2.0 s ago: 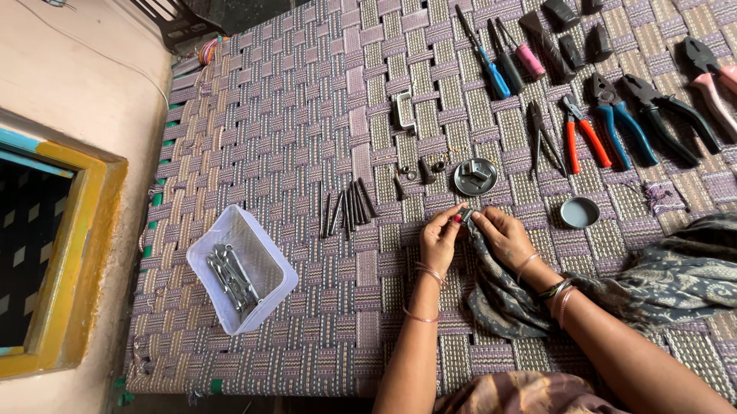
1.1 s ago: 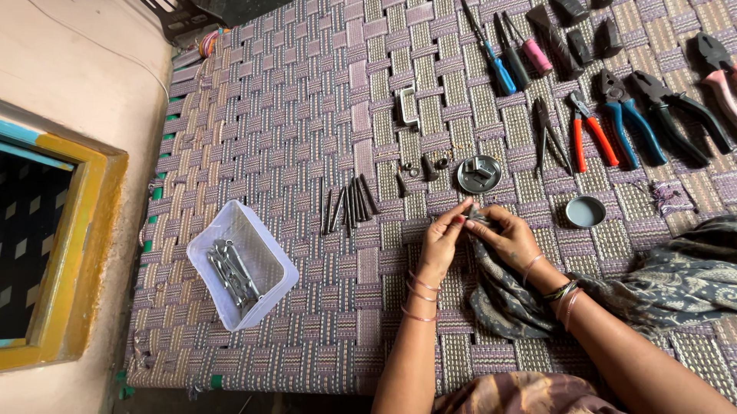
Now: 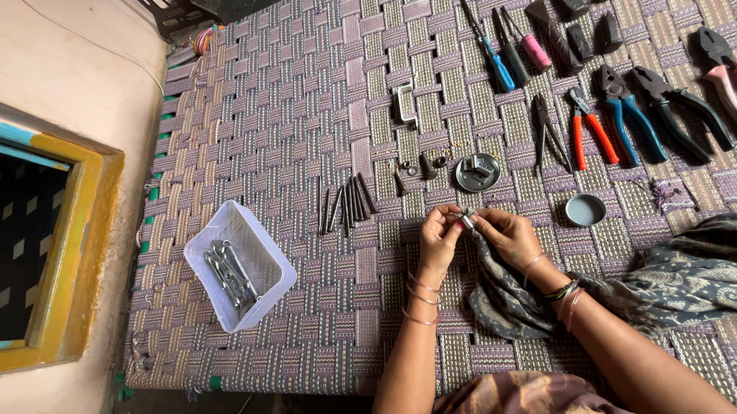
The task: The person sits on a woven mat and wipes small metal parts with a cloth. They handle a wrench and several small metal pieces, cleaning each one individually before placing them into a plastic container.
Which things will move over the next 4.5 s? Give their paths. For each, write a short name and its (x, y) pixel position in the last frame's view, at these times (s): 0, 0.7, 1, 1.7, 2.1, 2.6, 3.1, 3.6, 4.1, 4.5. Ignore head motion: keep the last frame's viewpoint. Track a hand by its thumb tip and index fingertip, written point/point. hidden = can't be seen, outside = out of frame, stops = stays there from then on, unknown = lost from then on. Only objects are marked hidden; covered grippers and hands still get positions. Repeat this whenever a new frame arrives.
small metal socket: (466, 221) (468, 223) (475, 222) (461, 225) (486, 224) (473, 215) (490, 223) (481, 224) stops
left hand: (463, 220)/(460, 210) (460, 218)/(461, 216) (471, 223)/(472, 213) (456, 217)/(457, 207) (477, 227)/(480, 224) (471, 219)/(469, 212) (482, 224)/(480, 210) (478, 223)/(476, 216) (473, 224)/(467, 214) (478, 226)/(475, 219)
right hand: (477, 223)/(473, 218) (478, 223)/(474, 219) (481, 216)/(479, 222) (474, 228)/(470, 222) (489, 209)/(497, 230) (480, 218)/(482, 210) (494, 208)/(493, 213) (507, 203)/(490, 217) (487, 218)/(479, 214) (486, 216)/(481, 219)

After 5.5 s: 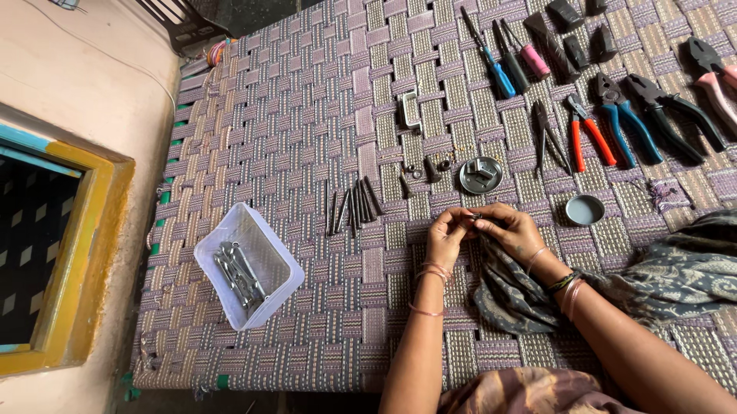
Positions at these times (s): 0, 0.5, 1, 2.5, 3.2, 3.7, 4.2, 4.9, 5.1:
left hand: (469, 218)/(469, 216) (471, 221)/(470, 218) (469, 222)/(470, 218) (467, 222)/(466, 213) (465, 220)/(467, 210) (484, 233)/(483, 214) (469, 227)/(474, 213) (476, 227)/(477, 223) (490, 240)/(491, 225)
right hand: (478, 223)/(471, 212) (476, 228)/(472, 215) (477, 231)/(475, 216) (482, 223)/(484, 213) (478, 225)/(483, 217) (489, 210)/(486, 206) (485, 215)/(485, 211) (519, 192)/(501, 189) (488, 210)/(479, 184)

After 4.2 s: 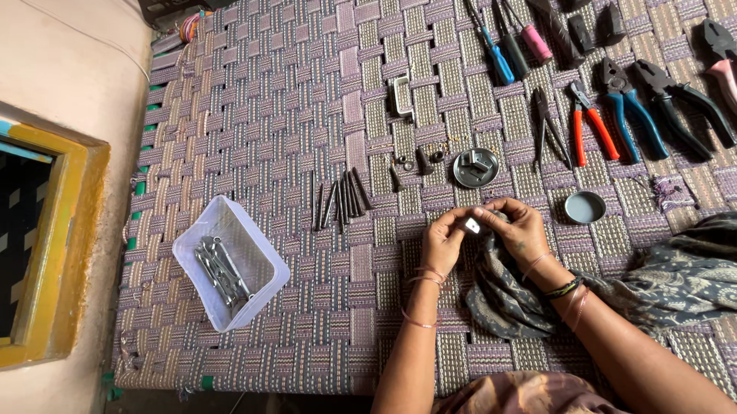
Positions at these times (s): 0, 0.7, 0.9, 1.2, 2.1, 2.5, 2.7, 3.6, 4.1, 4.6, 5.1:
left hand: (465, 225)/(471, 211) (472, 226)/(474, 222) (487, 241)/(487, 225) (492, 240)/(489, 232) (469, 223)/(460, 209) (479, 228)/(478, 217) (464, 222)/(465, 211) (466, 223)/(466, 209) (480, 228)/(473, 206) (486, 228)/(474, 206) (487, 230)/(475, 206)
right hand: (481, 215)/(481, 210) (518, 193)/(499, 188) (485, 212)/(476, 183) (499, 207)/(484, 180) (482, 220)/(474, 217) (502, 197)/(489, 218) (491, 214)/(479, 216) (482, 217)/(481, 222) (488, 212)/(475, 218) (487, 211)/(485, 223) (488, 211)/(491, 219)

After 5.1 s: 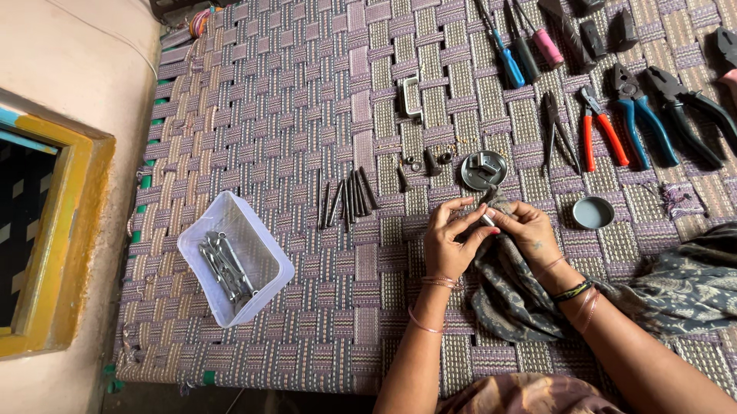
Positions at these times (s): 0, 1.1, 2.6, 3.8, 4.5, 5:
small metal socket: (487, 220) (483, 218) (485, 215) (470, 219) (476, 216) (478, 222)
left hand: (495, 230)/(484, 206) (491, 227)/(483, 204) (481, 221)/(478, 207) (463, 219)/(464, 219) (472, 225)/(474, 222) (472, 223)/(478, 226)
right hand: (495, 212)/(497, 220) (495, 212)/(486, 220) (497, 209)/(496, 222) (486, 228)/(479, 219) (492, 218)/(483, 217) (490, 221)/(484, 224)

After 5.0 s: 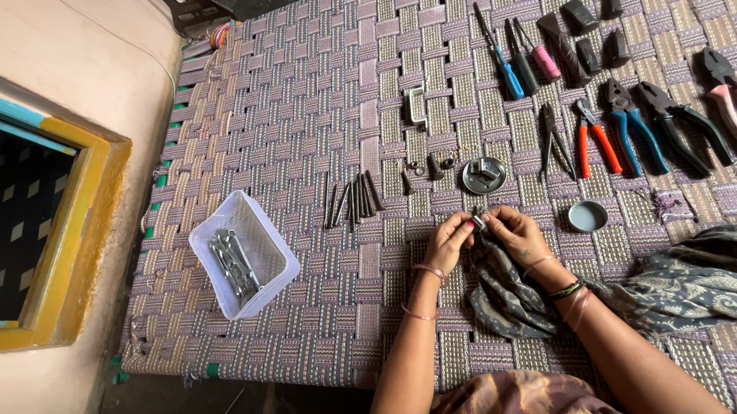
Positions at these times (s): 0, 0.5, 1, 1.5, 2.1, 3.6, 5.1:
left hand: (472, 222)/(478, 225) (465, 219)/(471, 227) (471, 222)/(476, 229) (479, 224)/(482, 233) (475, 220)/(479, 225) (469, 217)/(471, 214) (491, 231)/(476, 213)

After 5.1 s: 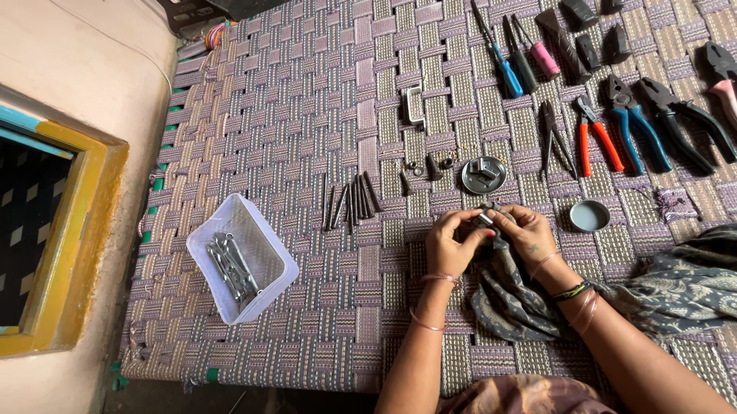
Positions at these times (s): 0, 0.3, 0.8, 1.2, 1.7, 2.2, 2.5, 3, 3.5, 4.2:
left hand: (491, 230)/(476, 212) (484, 227)/(478, 210) (486, 225)/(482, 209) (486, 224)/(483, 204) (480, 222)/(487, 202) (480, 222)/(479, 207) (486, 228)/(480, 208) (484, 229)/(483, 210) (483, 224)/(471, 216) (487, 223)/(480, 207)

